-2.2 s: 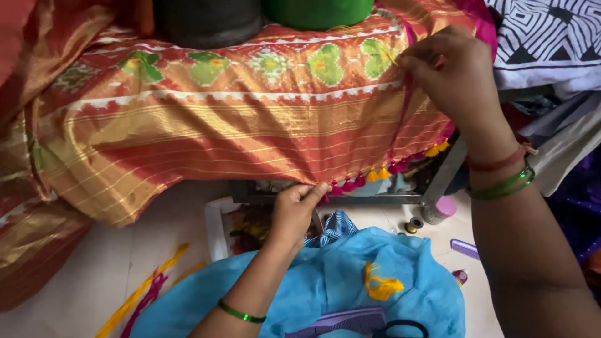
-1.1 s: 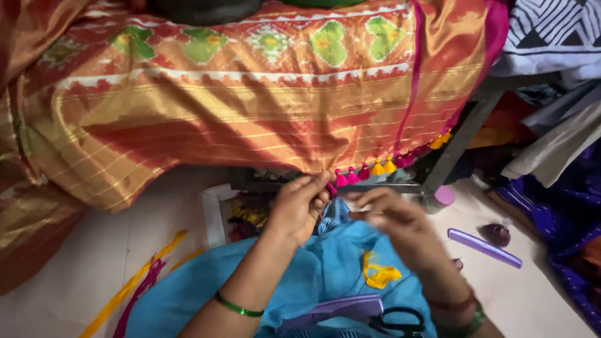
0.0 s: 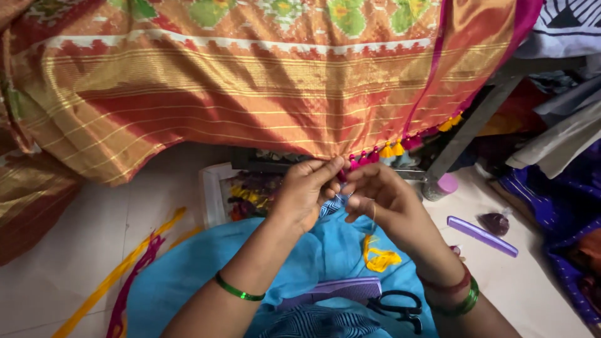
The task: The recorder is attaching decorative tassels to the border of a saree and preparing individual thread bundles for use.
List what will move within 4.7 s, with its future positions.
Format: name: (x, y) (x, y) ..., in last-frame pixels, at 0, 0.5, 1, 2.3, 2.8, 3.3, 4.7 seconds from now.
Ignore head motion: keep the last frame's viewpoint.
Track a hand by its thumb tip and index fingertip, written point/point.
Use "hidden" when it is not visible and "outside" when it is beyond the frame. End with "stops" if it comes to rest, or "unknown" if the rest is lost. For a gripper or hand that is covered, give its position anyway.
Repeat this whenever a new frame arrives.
orange and gold silk saree: (277, 77) (279, 79) (275, 77) (263, 72) (266, 74) (278, 72) (290, 80)
needle with thread: (368, 208) (342, 207) (329, 203) hidden hidden hidden hidden
left hand: (336, 160)/(344, 168) (337, 160)/(345, 168) (337, 160)/(345, 166) (327, 162)/(333, 155) (319, 156)/(314, 151) (330, 167)/(333, 163) (335, 168)/(336, 163)
right hand: (352, 199)/(348, 178) (356, 208)/(346, 203) (352, 193)/(345, 187) (342, 154)/(322, 144) (317, 147)/(307, 134) (334, 170)/(334, 159) (360, 185)/(336, 177)

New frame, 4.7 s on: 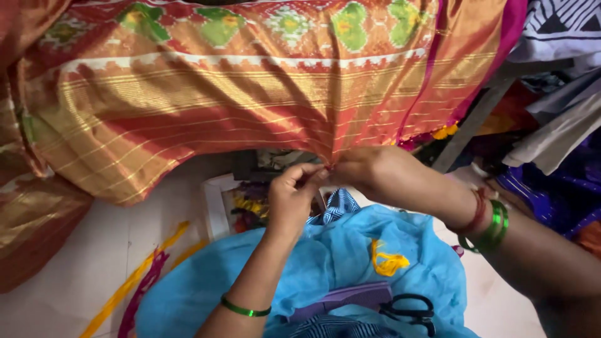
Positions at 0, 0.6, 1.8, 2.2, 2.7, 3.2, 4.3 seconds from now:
needle with thread: hidden hidden (330, 191) (333, 189) (329, 187) (329, 182) (326, 167)
right hand: (350, 187)/(326, 181) (342, 157)/(341, 149) (339, 160)/(337, 162) (350, 177)/(348, 170) (338, 172)/(332, 155) (339, 172)/(338, 163) (343, 179)/(344, 173)

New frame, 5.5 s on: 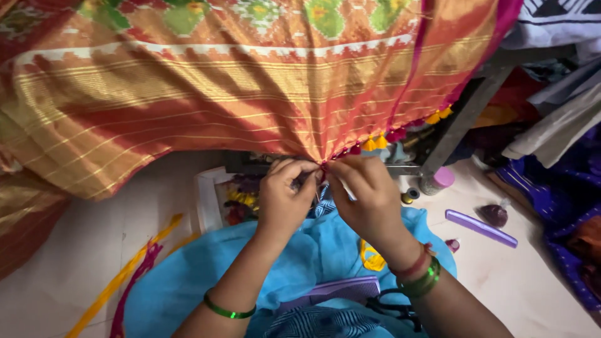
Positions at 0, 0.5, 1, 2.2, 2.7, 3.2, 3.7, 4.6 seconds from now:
magenta tassel: (320, 174) (322, 171) (326, 176) (321, 173) (310, 170) hidden hidden (312, 165)
needle with thread: (321, 169) (334, 178) (332, 175) (354, 184) (359, 174) hidden hidden (317, 172)
left hand: (315, 172)/(315, 166) (317, 172)/(316, 168) (319, 175)/(321, 172) (322, 164)/(327, 170) (304, 159)/(310, 161) (316, 173)/(320, 176) (301, 163)/(298, 155) (308, 168)/(311, 165)
right hand: (333, 176)/(333, 163) (350, 189)/(350, 179) (338, 182)/(339, 172) (364, 187)/(364, 185) (365, 183)/(367, 184) (319, 150)/(312, 141) (286, 145)/(271, 133) (340, 181)/(331, 179)

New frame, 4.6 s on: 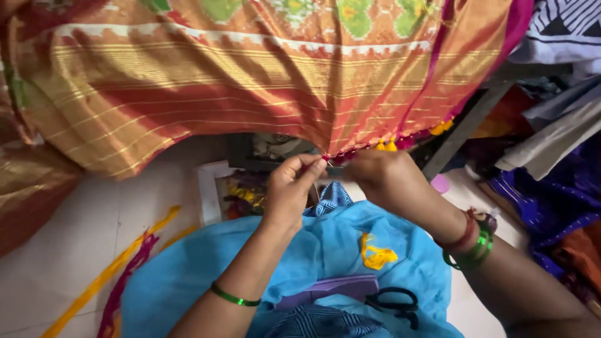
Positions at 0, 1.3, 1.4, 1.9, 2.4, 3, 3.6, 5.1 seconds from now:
magenta tassel: (325, 160) (315, 166) (314, 167) (324, 166) (334, 164) (334, 164) hidden (336, 162)
needle with thread: (333, 166) hidden hidden hidden hidden (326, 179) hidden (335, 155)
left hand: (322, 162)/(323, 159) (330, 163)/(329, 165) (332, 163)/(327, 158) (333, 159)/(334, 154) (339, 168)/(334, 161) (323, 153)/(319, 153) (339, 166)/(339, 160) (348, 181)/(341, 174)
right hand: (357, 176)/(348, 173) (343, 169)/(331, 153) (330, 160)/(315, 147) (350, 145)/(350, 139) (345, 151)/(342, 156) (341, 155)/(339, 157) (356, 166)/(355, 159) (348, 168)/(347, 169)

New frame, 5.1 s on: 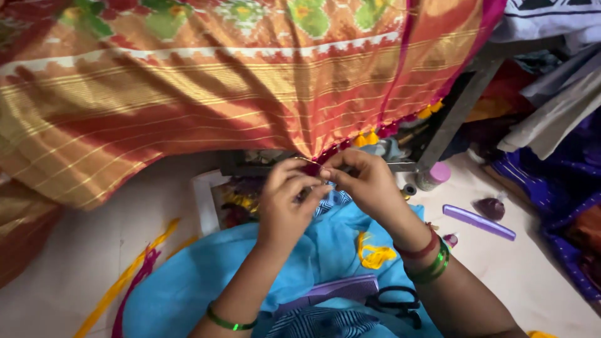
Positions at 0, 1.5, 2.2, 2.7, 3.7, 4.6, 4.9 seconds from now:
orange and gold silk saree: (244, 84) (242, 85) (248, 83) (247, 82) (240, 88) (233, 79) (243, 64)
magenta tassel: (313, 169) (316, 168) (309, 179) (315, 178) (308, 169) (304, 154) (310, 148)
needle with thread: (312, 161) (318, 177) (321, 172) (323, 168) (314, 189) (305, 178) (320, 178)
left hand: (326, 188)/(317, 181) (310, 169)/(310, 166) (302, 169)/(304, 170) (316, 167)/(311, 167) (312, 188)/(309, 185) (304, 165)/(302, 168) (302, 150)/(301, 154)
right hand: (325, 174)/(326, 175) (336, 180)/(329, 168) (316, 175)/(308, 157) (332, 174)/(325, 162) (319, 196)/(319, 193) unknown

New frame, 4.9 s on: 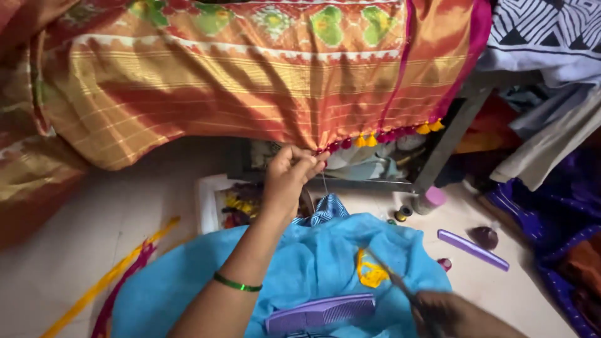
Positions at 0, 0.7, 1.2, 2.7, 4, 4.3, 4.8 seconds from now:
orange and gold silk saree: (263, 77) (251, 79) (251, 79) (257, 83) (257, 83) (257, 83) (272, 126)
magenta tassel: (317, 155) (303, 160) (303, 150) (301, 151) (301, 151) (301, 151) (317, 159)
needle with thread: (325, 181) (297, 173) (300, 185) (271, 198) (304, 213) (447, 247) hidden
black-handled scissors: hidden (375, 219) (398, 186) (373, 273) (356, 311) stops
magenta tassel: hidden hidden hidden hidden (338, 185) (446, 235) hidden
left hand: (311, 154)/(309, 158) (293, 159)/(292, 157) (303, 156)/(310, 158) (269, 187)/(276, 188) (266, 207)/(272, 211) (295, 152)/(295, 142) (305, 139)/(306, 145)

